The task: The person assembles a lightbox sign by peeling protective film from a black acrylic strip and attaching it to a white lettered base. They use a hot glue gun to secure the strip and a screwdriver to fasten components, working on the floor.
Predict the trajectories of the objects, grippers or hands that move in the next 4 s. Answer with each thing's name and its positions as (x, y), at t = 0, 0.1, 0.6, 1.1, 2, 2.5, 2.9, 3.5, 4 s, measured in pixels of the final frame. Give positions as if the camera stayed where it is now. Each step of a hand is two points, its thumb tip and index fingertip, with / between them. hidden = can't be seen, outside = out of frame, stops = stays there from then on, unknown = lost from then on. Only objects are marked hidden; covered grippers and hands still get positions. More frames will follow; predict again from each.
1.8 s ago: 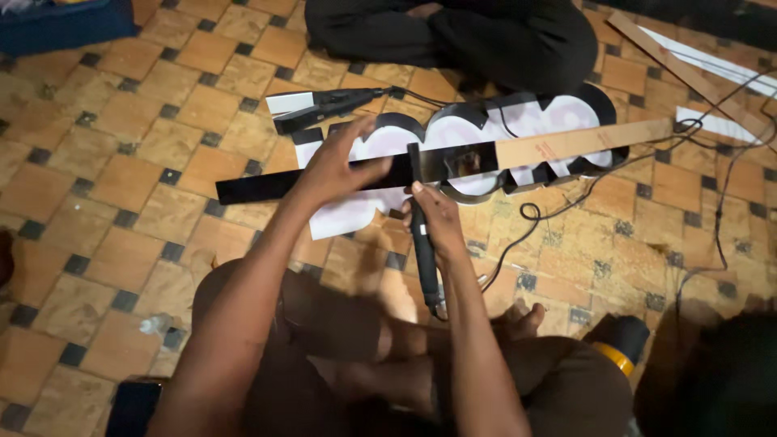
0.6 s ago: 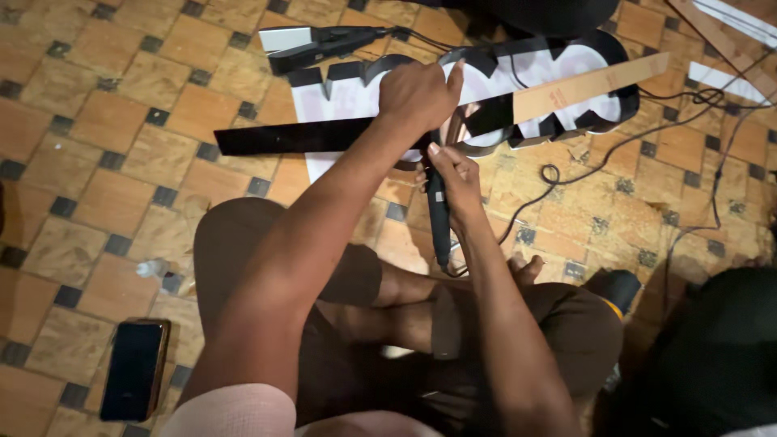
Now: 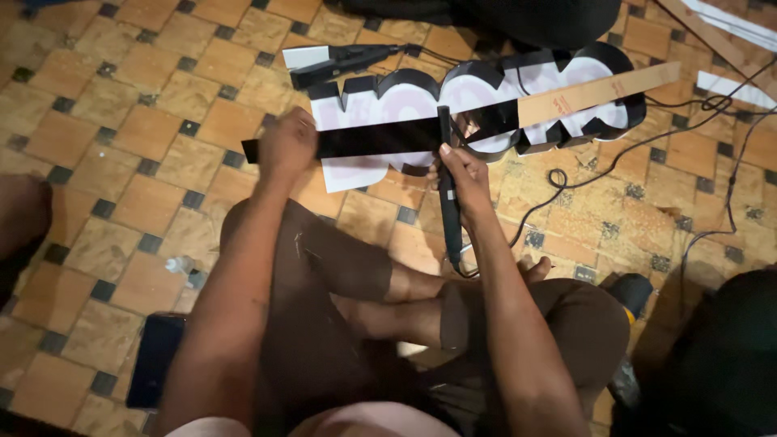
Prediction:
left hand: (309, 121)/(309, 122) (330, 142)/(329, 141) (355, 190)/(337, 188) (336, 190)/(329, 187) stops
right hand: (445, 149)/(435, 159) (446, 149)/(437, 158) (430, 158)/(424, 167) (431, 154)/(427, 169) stops

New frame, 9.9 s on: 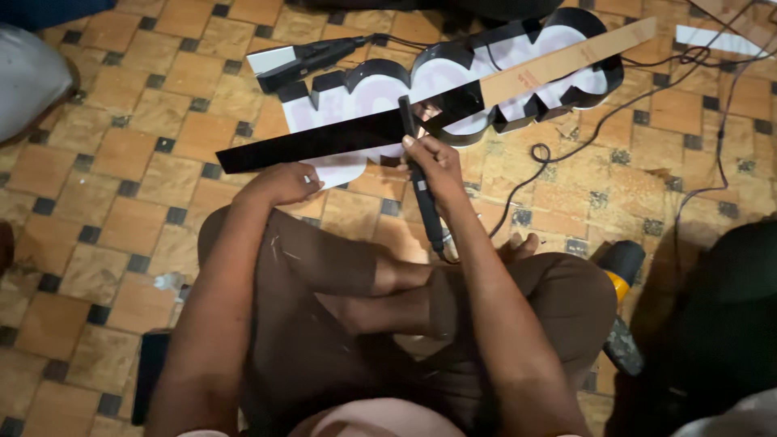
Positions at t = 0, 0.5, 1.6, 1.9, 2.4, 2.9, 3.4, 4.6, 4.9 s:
black acrylic strip with brown backing paper: (427, 114) (429, 114) (439, 85) (431, 81) (479, 70) (484, 78) (472, 92) (488, 81) (488, 82)
slim black hair straightener: (420, 177) (423, 179) (451, 151) (442, 155) (465, 159) (471, 162) (460, 166) (468, 165) (467, 165)
left hand: (322, 184)/(316, 184) (339, 159)/(330, 116) (368, 117)/(376, 80) (361, 117)/(370, 80) (391, 104)/(407, 40) (387, 134)/(366, 98) (403, 168)/(410, 166) (416, 172)/(419, 167) (418, 173)/(420, 170)
right hand: (409, 141)/(405, 154) (414, 140)/(408, 148) (447, 103)/(440, 122) (442, 104)/(430, 119) (480, 104)/(442, 112) (480, 115)/(453, 119) (463, 126)/(440, 128) (476, 121)/(452, 124) (476, 121)/(450, 124)

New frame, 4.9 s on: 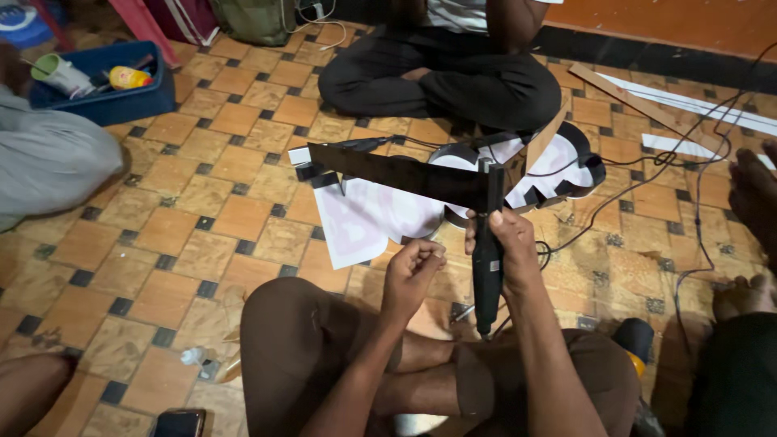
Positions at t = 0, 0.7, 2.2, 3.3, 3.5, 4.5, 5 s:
black acrylic strip with brown backing paper: (503, 186) (491, 194) (476, 213) (440, 244) (444, 235) (355, 212) (350, 225)
slim black hair straightener: (488, 251) (486, 247) (465, 254) (443, 288) (449, 273) (573, 186) (617, 155)
left hand: (440, 257)/(442, 253) (405, 221)/(411, 229) (414, 231)/(416, 218) (390, 241)/(391, 228) (398, 232)/(400, 221) (295, 226)/(296, 218) unknown
right hand: (495, 215)/(470, 216) (482, 224)/(466, 225) (468, 244)/(452, 242) (432, 283)/(430, 279) (434, 270)/(433, 272) (733, 88)/outside (594, 158)/(620, 149)

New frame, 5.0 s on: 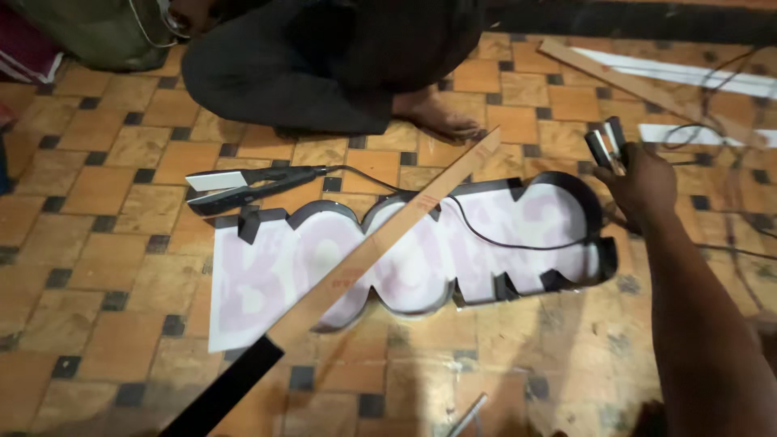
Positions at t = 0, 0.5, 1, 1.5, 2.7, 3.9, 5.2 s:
black acrylic strip with brown backing paper: (274, 329) (270, 348) (353, 377) (397, 421) outside outside (431, 352)
slim black hair straightener: (619, 172) (623, 209) (623, 209) (623, 209) (623, 209) hidden hidden
right hand: (585, 166)/(616, 152) (426, 226)/(418, 209) (597, 334)/(584, 334) (607, 377)/(600, 321) (608, 376)/(572, 329) outside (498, 400)/(497, 376)

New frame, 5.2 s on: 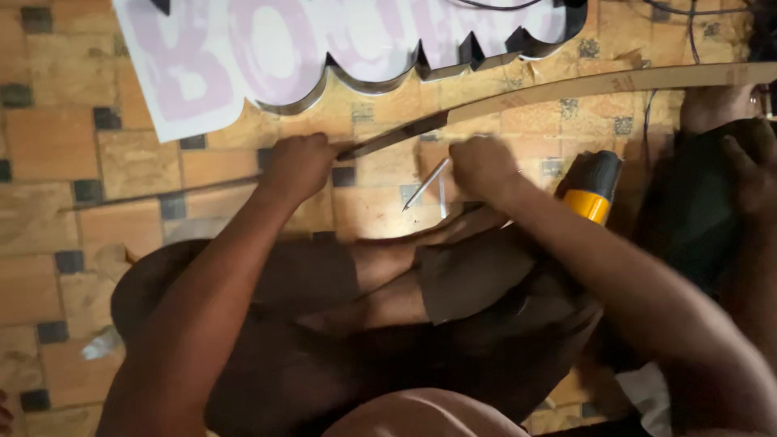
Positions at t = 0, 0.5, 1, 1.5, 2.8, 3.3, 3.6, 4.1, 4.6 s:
black acrylic strip with brown backing paper: (395, 136) (390, 134) (392, 130) (387, 128) (387, 128) (388, 132) (383, 133) (371, 137) (362, 143)
small thin flat stick: (443, 198) (432, 196) (430, 195) (433, 180) (448, 178) (447, 178) (444, 163) (356, 165) (315, 154)
left hand: (323, 162)/(325, 161) (329, 150)/(328, 148) (326, 147)/(333, 145) (329, 144)/(329, 143) (328, 147)/(327, 145) (319, 149)/(327, 147) (317, 148)/(326, 147) (333, 146)/(337, 141) (345, 140)/(347, 137)
right hand: (458, 174)/(457, 155) (456, 205)/(449, 159) (462, 202)/(456, 175) (453, 192)/(458, 168) (474, 190)/(468, 151) (470, 187)/(465, 153) (465, 178)/(470, 145) (386, 161)/(381, 159) (369, 157)/(369, 134)

